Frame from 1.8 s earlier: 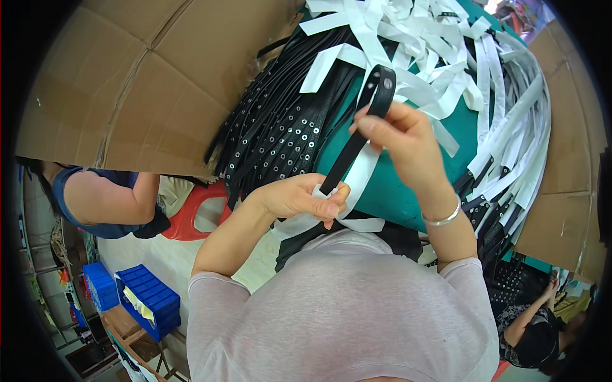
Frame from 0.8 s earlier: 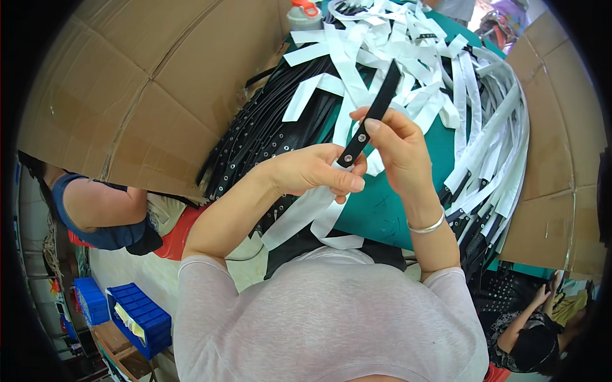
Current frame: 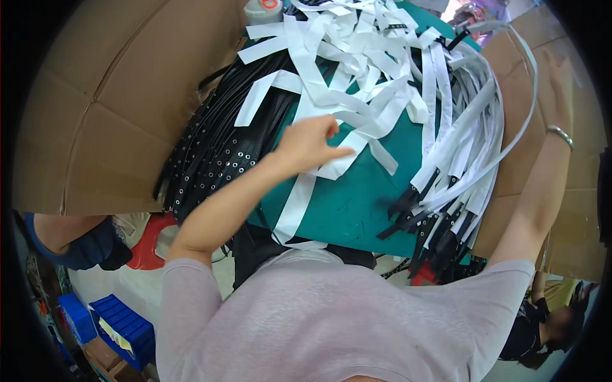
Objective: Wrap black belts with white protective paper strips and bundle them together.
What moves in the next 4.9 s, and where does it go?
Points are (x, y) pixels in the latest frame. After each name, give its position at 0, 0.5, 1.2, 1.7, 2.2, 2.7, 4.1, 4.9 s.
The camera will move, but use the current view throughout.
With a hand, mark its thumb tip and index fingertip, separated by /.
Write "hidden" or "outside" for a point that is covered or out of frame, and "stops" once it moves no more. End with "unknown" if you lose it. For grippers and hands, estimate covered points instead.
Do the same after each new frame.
black belt with metal eyelets: hidden hidden (252, 181) (287, 171) (333, 142) (320, 142) (317, 143) (298, 140)
white protective paper sleeve: (352, 148) (295, 207) (185, 273) (243, 242) (259, 243) (265, 235) (266, 235) (270, 238)
left hand: (333, 149)/(317, 136) (254, 267)/(253, 237) (165, 260)/(174, 257) (244, 233)/(239, 224) (263, 225)/(265, 220) (270, 227)/(258, 220) (266, 226)/(252, 223) (270, 226)/(260, 225)
right hand: (516, 51)/(512, 39) (326, 141)/(308, 144) (239, 213)/(256, 219) (298, 214)/(292, 219) (315, 182)/(312, 172) (293, 190)/(295, 174) (289, 193)/(293, 173) (277, 204)/(277, 190)

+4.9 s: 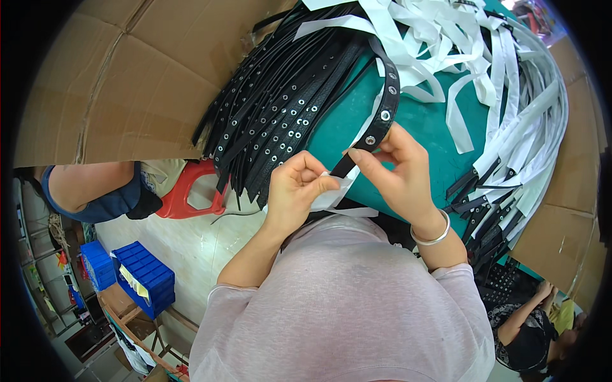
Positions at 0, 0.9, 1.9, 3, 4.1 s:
black belt with metal eyelets: (391, 91) (346, 103) (297, 112) (378, 73) (423, 96)
white protective paper sleeve: (328, 194) (295, 212) (301, 213) (295, 209) (322, 182)
left hand: (334, 180)/(322, 176) (305, 197)/(310, 213) (269, 142)/(299, 134) (295, 215)/(308, 228) (337, 163)/(356, 187)
right hand: (352, 157)/(356, 141) (333, 121)/(328, 130) (292, 216)/(289, 198) (476, 18)/(449, 1) (448, 78)/(447, 62)

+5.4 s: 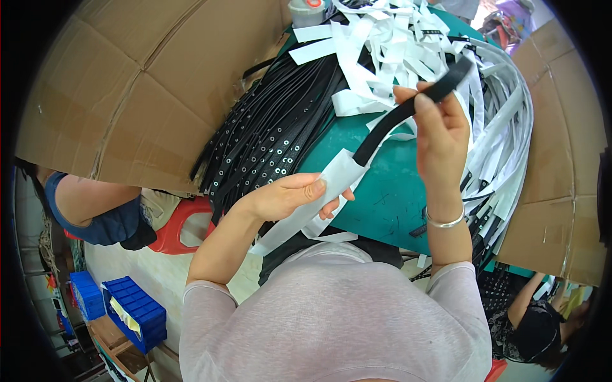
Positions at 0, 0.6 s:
black belt with metal eyelets: (402, 112) (409, 90)
left hand: (325, 180)/(347, 198) (366, 148)/(380, 167)
right hand: (418, 101)/(409, 86) (432, 30)/(422, 25)

